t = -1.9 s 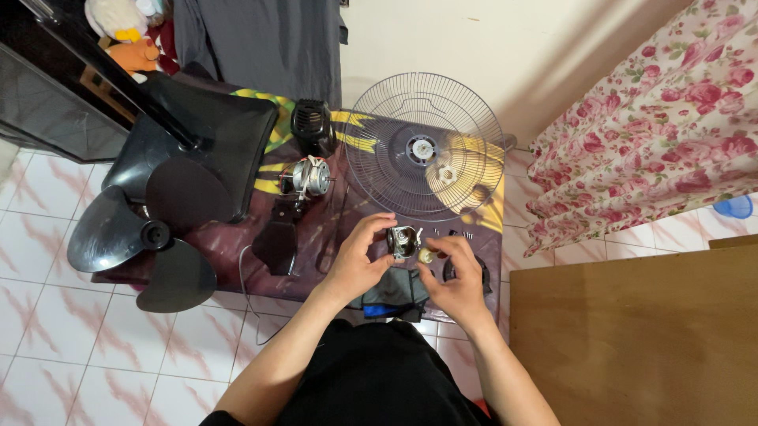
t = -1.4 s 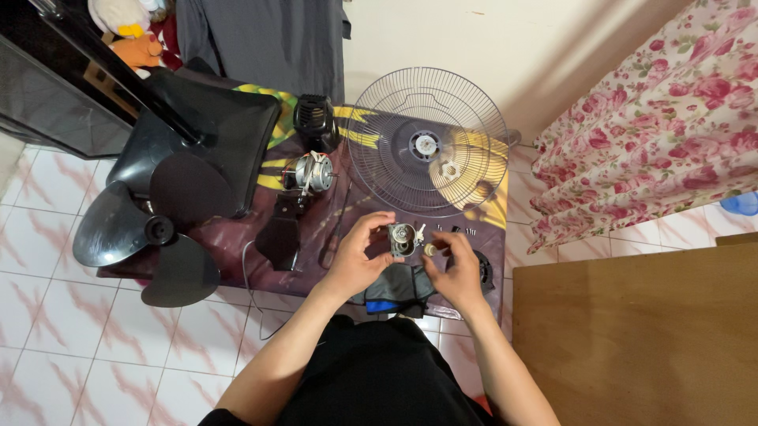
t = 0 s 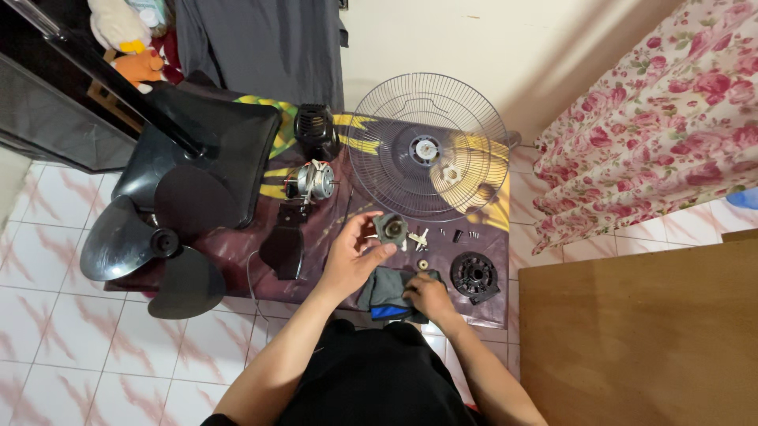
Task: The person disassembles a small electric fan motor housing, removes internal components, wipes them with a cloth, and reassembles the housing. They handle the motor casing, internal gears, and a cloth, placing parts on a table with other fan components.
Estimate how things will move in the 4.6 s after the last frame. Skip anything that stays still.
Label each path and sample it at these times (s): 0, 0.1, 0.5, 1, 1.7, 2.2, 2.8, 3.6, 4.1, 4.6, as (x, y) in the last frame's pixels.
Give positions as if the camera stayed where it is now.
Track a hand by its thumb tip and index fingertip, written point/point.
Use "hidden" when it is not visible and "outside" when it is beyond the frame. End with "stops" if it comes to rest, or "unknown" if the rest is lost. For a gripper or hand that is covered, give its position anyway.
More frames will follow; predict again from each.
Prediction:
grey metal gearbox housing: (391, 228) (392, 227) (389, 226) (394, 229) (404, 253) (401, 250) (392, 247) (378, 247) (383, 247) (387, 243)
left hand: (393, 247)/(383, 217) (389, 243)/(384, 216) (382, 240)/(384, 215) (393, 249)/(383, 220) (393, 268)/(394, 236) (398, 274)/(392, 231) (392, 265)/(387, 230) (361, 284)/(356, 252) (365, 280)/(360, 249) (384, 263)/(375, 216)
right hand: (404, 294)/(407, 287) (408, 291)/(408, 288) (417, 291)/(408, 284) (428, 272)/(429, 270) (434, 251)/(412, 238) (420, 251)/(413, 243) (414, 251)/(411, 245) (383, 250)/(385, 244) (387, 245)/(387, 239) (404, 246)/(396, 237)

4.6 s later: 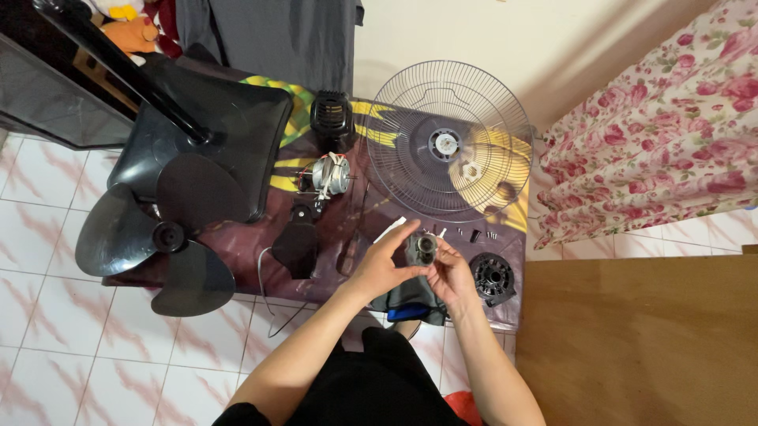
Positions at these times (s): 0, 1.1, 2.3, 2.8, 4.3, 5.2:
grey metal gearbox housing: (423, 247) (455, 246) (437, 234) (414, 243) (479, 271) (477, 278)
left hand: (425, 272)/(416, 222) (467, 275)/(462, 233) (415, 272)/(402, 223) (391, 279)/(386, 242) (472, 296)/(483, 250) (476, 306)/(483, 256)
right hand: (436, 249)/(428, 239) (454, 257)/(448, 255) (437, 246)/(445, 227) (415, 251)/(422, 236) (481, 258)/(475, 251) (485, 265)/(475, 262)

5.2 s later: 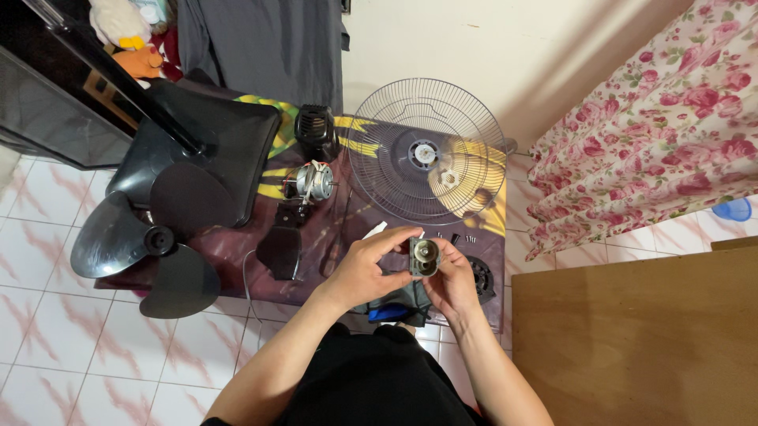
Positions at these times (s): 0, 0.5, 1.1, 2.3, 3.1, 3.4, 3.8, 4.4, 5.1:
grey metal gearbox housing: (424, 257) (421, 256) (414, 256) (422, 258) (419, 248) (419, 248) (418, 247) (412, 241) (409, 240)
left hand: (417, 277)/(420, 229) (413, 276)/(418, 229) (399, 276)/(417, 229) (409, 274)/(420, 230) (414, 270)/(414, 222) (415, 271)/(416, 224) (414, 270)/(414, 225) (410, 264)/(408, 221) (407, 261)/(403, 220)

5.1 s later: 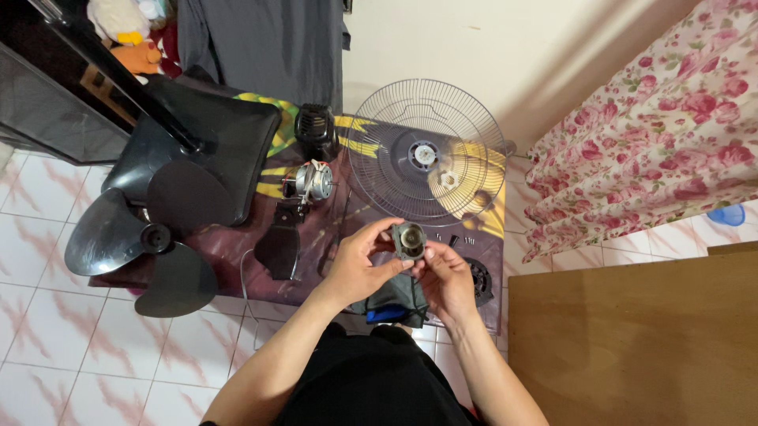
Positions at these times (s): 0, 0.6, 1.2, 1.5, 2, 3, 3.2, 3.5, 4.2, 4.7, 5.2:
grey metal gearbox housing: (409, 240) (369, 236) (327, 233) (309, 238) (297, 218) (346, 218) (352, 220) (358, 223) (358, 224) (315, 213) (311, 223)
dark-handled screwdriver: hidden hidden hidden hidden hidden (459, 219) (462, 217) (445, 201) (439, 188) (403, 234) (401, 253)
left hand: (407, 262)/(403, 221) (375, 257)/(361, 228) (338, 251)/(317, 226) (314, 257)/(296, 228) (294, 240)/(292, 203) (343, 238)/(346, 199) (350, 240)/(354, 200) (356, 244)/(359, 205) (353, 247)/(355, 203) (292, 204)/(319, 192) (289, 211)/(315, 207)
right hand: (431, 251)/(423, 246) (429, 270)/(430, 265) (390, 259)/(389, 252) (337, 269)/(327, 261) (340, 260)/(331, 243) (474, 223)/(498, 205) (474, 224)/(516, 202) (456, 205)/(503, 177) (471, 186)/(506, 155) (426, 255)/(475, 237) (428, 275)/(449, 257)

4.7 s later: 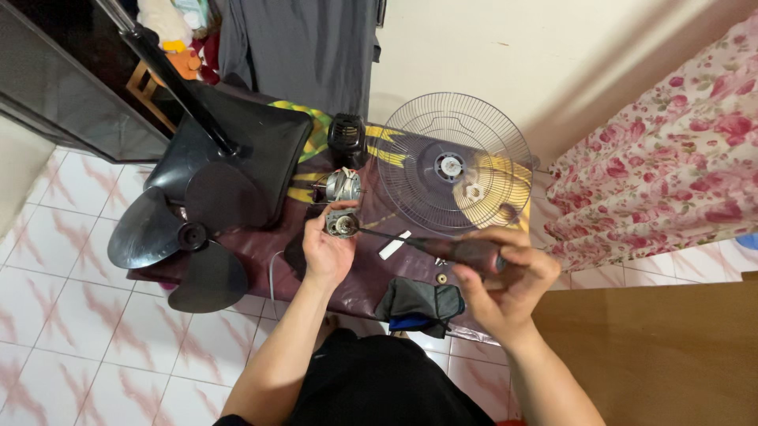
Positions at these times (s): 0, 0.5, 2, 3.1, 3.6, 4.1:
dark-handled screwdriver: (436, 247) (432, 266) (431, 233) (430, 236) (431, 244) (432, 236)
left hand: (321, 214)/(347, 203) (318, 221)/(343, 218) (327, 214)/(351, 215) (329, 215)/(350, 217) stops
right hand: (458, 269)/(509, 253) (458, 289)/(481, 271) (464, 249)/(495, 230) (465, 251)/(488, 226) (449, 247)/(476, 224) (464, 256)/(490, 230)

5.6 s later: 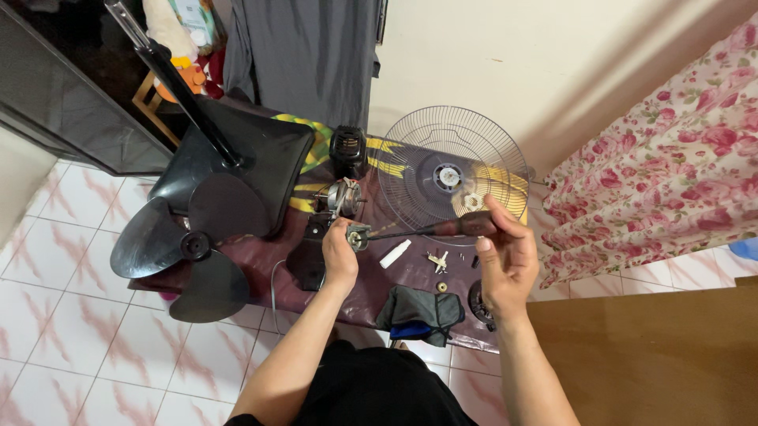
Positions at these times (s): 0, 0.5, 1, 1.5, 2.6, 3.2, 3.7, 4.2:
grey metal gearbox housing: (358, 238) (357, 239) (357, 235) (357, 231) (356, 226) (352, 227) (336, 233) (361, 234)
dark-handled screwdriver: (441, 228) (441, 233) (439, 232) (431, 214) (425, 202) (424, 211) (477, 244) (389, 287)
left hand: (339, 223)/(359, 230) (340, 226)/(359, 231) (340, 223)/(359, 231) (339, 219)/(357, 223) (338, 213)/(353, 212) (334, 216)/(354, 219) (319, 223)/(334, 220) (341, 228)/(358, 219)
right hand: (481, 240)/(495, 221) (475, 237)/(494, 221) (473, 238)/(488, 219) (467, 223)/(474, 194) (452, 209)/(465, 174) (452, 215)/(469, 180) (474, 238)/(485, 233) (407, 306)/(407, 297)

